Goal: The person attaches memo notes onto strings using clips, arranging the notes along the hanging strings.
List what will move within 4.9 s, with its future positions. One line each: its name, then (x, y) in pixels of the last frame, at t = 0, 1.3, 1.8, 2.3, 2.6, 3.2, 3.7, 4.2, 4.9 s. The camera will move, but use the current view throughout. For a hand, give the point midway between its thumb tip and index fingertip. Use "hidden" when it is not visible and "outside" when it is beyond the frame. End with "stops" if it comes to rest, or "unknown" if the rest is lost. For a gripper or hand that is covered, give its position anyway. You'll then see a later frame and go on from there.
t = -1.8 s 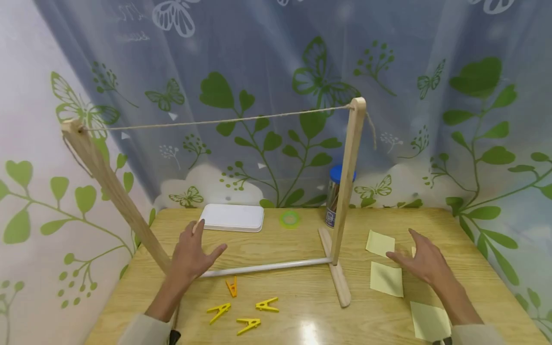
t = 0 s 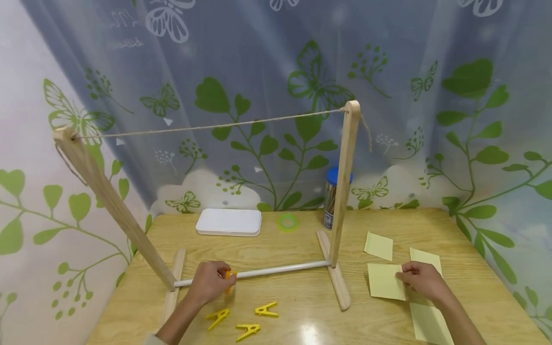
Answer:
orange clothespin: (228, 278) (266, 167) (288, 122) (299, 107) (299, 115) (301, 118) stops
yellow memo note: (387, 282) (314, 214) (298, 184) (296, 158) (300, 150) (304, 145) (303, 146) stops
left hand: (238, 268) (264, 162) (287, 119) (298, 102) (299, 107) (301, 113) (301, 114) (301, 112) (265, 152)
right hand: (392, 270) (323, 221) (309, 190) (304, 169) (306, 160) (308, 156) (308, 156) (307, 157) (302, 187)

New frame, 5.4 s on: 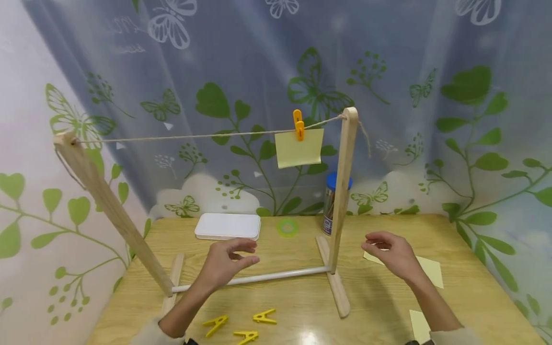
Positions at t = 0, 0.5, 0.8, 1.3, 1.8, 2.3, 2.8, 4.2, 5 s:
yellow clothespin: (265, 316) (265, 316) (267, 315) (264, 315) (265, 314) (270, 314) (264, 298) (243, 196) (246, 132)
yellow memo note: (373, 255) (373, 255) (379, 252) (379, 252) (381, 253) (380, 253) (379, 248) (337, 222) (265, 185)
left hand: (260, 246) (273, 296) (272, 311) (270, 311) (271, 309) (276, 311) (271, 296) (246, 191) (244, 128)
right hand: (359, 236) (382, 245) (382, 254) (378, 257) (382, 256) (380, 256) (378, 251) (341, 231) (272, 197)

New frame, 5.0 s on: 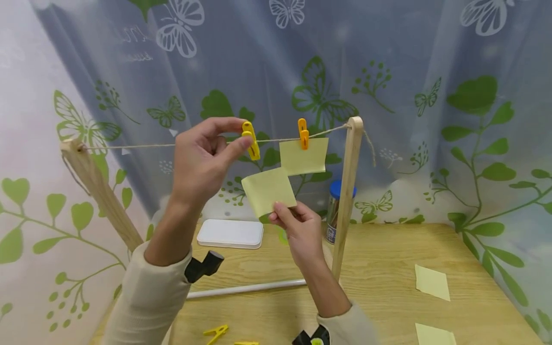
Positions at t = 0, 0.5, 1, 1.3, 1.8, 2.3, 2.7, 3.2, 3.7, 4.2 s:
yellow clothespin: (251, 140) (253, 127) (248, 136) (250, 140) stops
yellow memo note: (269, 193) (256, 181) (256, 175) (256, 173) (257, 171) (256, 170) (253, 170) stops
left hand: (249, 135) (250, 122) (247, 130) (249, 134) (251, 136) (251, 136) (250, 134) (229, 141) (230, 228) (232, 278)
right hand: (276, 205) (263, 196) (262, 190) (261, 188) (260, 186) (260, 185) (261, 185) (266, 199) (315, 245) (382, 253)

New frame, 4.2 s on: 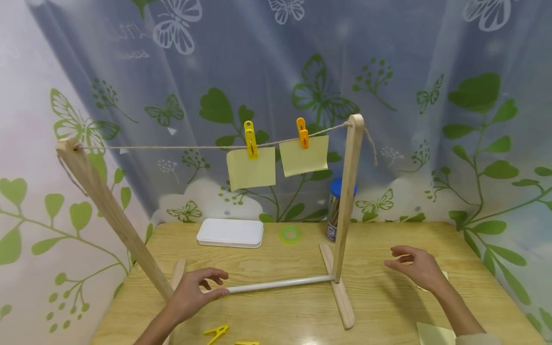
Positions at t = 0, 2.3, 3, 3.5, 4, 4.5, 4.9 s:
yellow clothespin: (216, 333) (217, 318) (213, 301) (211, 278) (196, 246) (191, 192) (189, 156)
yellow memo note: (438, 279) (430, 276) (410, 264) (356, 258) (299, 246) (249, 229) (219, 216)
left hand: (232, 278) (222, 307) (223, 277) (219, 263) (205, 234) (196, 185) (194, 145)
right hand: (382, 252) (431, 276) (410, 270) (360, 265) (306, 254) (257, 237) (230, 228)

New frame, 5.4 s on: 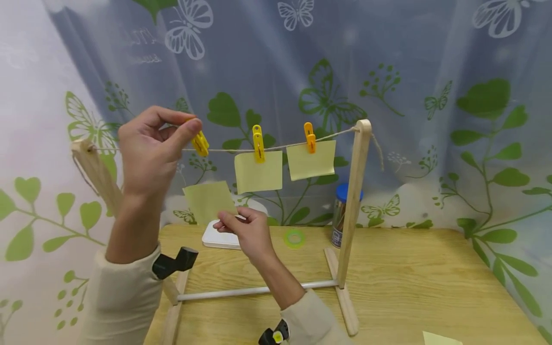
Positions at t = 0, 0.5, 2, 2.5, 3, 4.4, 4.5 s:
yellow memo note: (210, 202) (208, 185) (208, 176) stops
left hand: (202, 125) (206, 130) (213, 139) (209, 137) (194, 177) (251, 333) (251, 335)
right hand: (224, 216) (221, 200) (225, 199) (230, 202) (278, 249) (434, 326) (434, 327)

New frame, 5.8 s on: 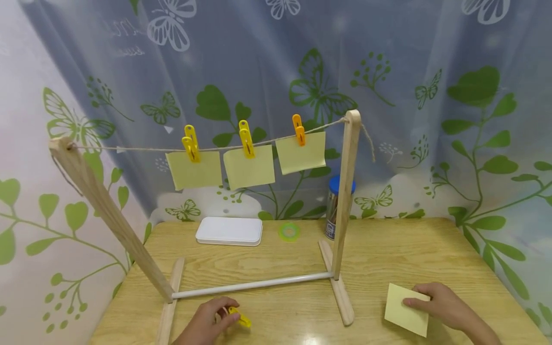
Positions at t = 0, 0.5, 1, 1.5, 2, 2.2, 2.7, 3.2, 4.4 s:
yellow clothespin: (240, 317) (221, 285) (197, 255) (161, 210) (130, 155) (125, 142) (121, 134) (126, 139) (133, 149)
yellow memo note: (407, 309) (357, 290) (291, 269) (226, 243) (173, 222) (154, 217) (145, 188) (138, 178) (139, 179)
left hand: (242, 302) (225, 275) (203, 244) (164, 205) (132, 154) (127, 140) (125, 130) (130, 133) (139, 142)
right hand: (407, 296) (357, 287) (296, 273) (239, 253) (192, 235) (177, 224) (165, 201) (159, 195) (156, 194)

